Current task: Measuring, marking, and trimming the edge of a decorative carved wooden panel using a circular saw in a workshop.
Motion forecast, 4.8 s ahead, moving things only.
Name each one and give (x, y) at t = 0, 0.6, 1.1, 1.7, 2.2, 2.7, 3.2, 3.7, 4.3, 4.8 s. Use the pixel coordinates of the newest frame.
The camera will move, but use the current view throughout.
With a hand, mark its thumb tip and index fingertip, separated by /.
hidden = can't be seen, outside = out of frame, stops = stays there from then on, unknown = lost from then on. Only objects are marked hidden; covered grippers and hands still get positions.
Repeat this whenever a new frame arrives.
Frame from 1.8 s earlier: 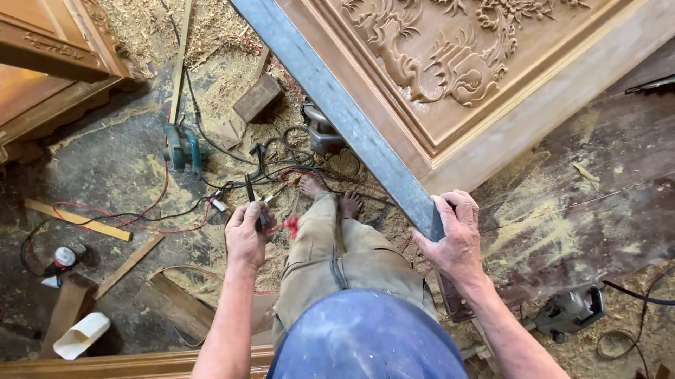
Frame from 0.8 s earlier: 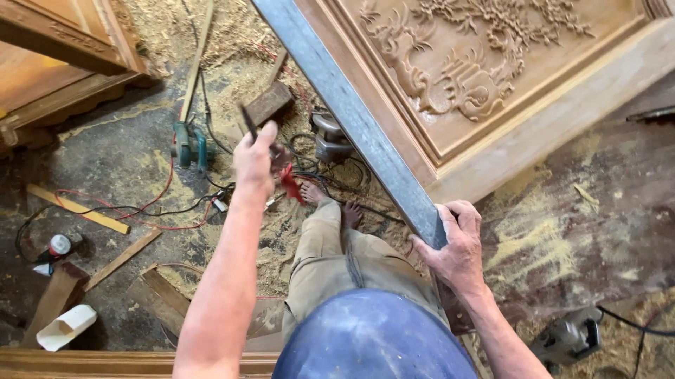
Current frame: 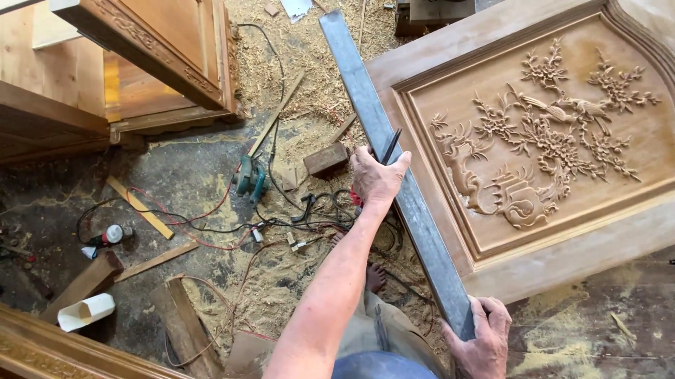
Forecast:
long gray metal straightedge: (397, 179) (402, 187) (406, 194) (406, 195) (407, 197) (405, 194) (398, 172) (395, 167) (402, 188) (399, 186)
black marking tool with red ribbon: (388, 152) (388, 150) (389, 149) (390, 149) (390, 149) (389, 148) (374, 158) (376, 155) (375, 159) (344, 173)
left hand: (409, 154)/(368, 150) (406, 152)/(366, 149) (408, 153)/(369, 150) (409, 154)/(371, 150) (409, 153)/(372, 151) (409, 153)/(369, 150) (397, 153)/(365, 156) (395, 153)/(383, 160) (395, 154)/(381, 165) (354, 177)/(358, 176)
right hand: (442, 324)/(471, 296) (442, 322)/(468, 297) (444, 320)/(472, 297) (445, 319)/(472, 297) (445, 319)/(473, 295) (445, 319)/(472, 296) (443, 322)/(471, 298) (438, 323)/(471, 300) (403, 188)/(430, 169) (401, 191)/(431, 171)

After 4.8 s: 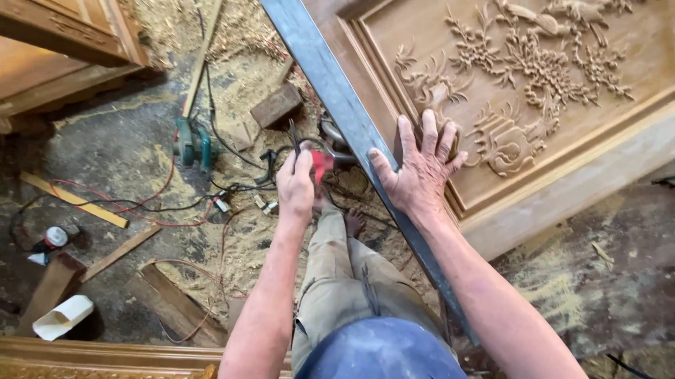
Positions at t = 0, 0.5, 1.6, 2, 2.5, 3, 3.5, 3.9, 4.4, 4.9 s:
long gray metal straightedge: (366, 149) (363, 145) (359, 136) (355, 132) stops
black marking tool with red ribbon: (296, 145) (304, 213) (355, 202) (342, 165) (357, 212) (373, 262) (291, 169) (242, 21) (250, 12) (266, 26)
left hand: (309, 150)/(315, 144) (352, 237)/(345, 242) (388, 229)/(389, 222) (357, 189)/(358, 190) (281, 75)/(280, 78) (414, 263)/(409, 269) (310, 176)/(310, 164) (250, 39)/(240, 37) (251, 20)/(248, 24) (264, 39)/(266, 41)

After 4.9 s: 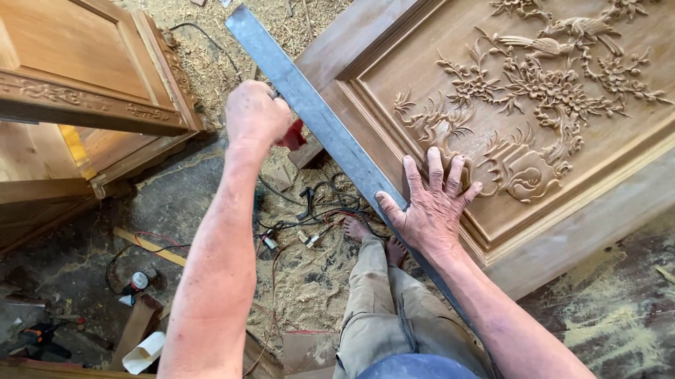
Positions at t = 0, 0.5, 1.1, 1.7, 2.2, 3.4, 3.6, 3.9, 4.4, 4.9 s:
long gray metal straightedge: (364, 175) (365, 178) (373, 185) (375, 189) (373, 185) (377, 190) stops
black marking tool with red ribbon: (276, 99) (314, 149) (402, 265) (400, 331) (434, 303) (320, 172) (299, 145) (260, 112) (205, 31) (241, 67)
left hand: (276, 110)/(278, 111) (317, 160)/(315, 163) (412, 283)/(407, 275) (424, 359)/(438, 355) (457, 332)/(447, 337) (333, 191)/(327, 190) (306, 159)/(305, 160) (277, 125)/(279, 126) (204, 36)/(208, 39) (246, 75)/(242, 83)

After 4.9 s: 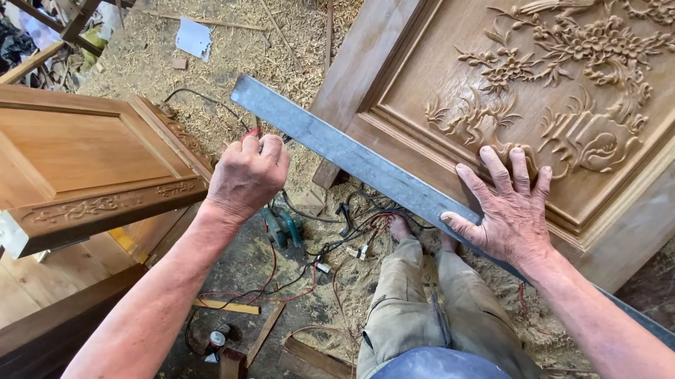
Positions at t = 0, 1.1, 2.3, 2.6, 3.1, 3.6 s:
long gray metal straightedge: (435, 208) (445, 212) (443, 210) (445, 210) (457, 220) (511, 316)
black marking tool with red ribbon: (266, 140) (445, 271) (421, 230) (310, 166) (260, 248) (289, 340)
left hand: (273, 146)/(271, 154) (475, 277)/(470, 271) (427, 247)/(426, 235) (304, 168)/(310, 164) (271, 248)/(275, 238) (270, 317)/(279, 336)
right hand: (447, 222)/(461, 167) (439, 218)/(456, 169) (443, 219)/(460, 164) (444, 220)/(463, 165) (438, 248)/(462, 176) (476, 318)/(473, 281)

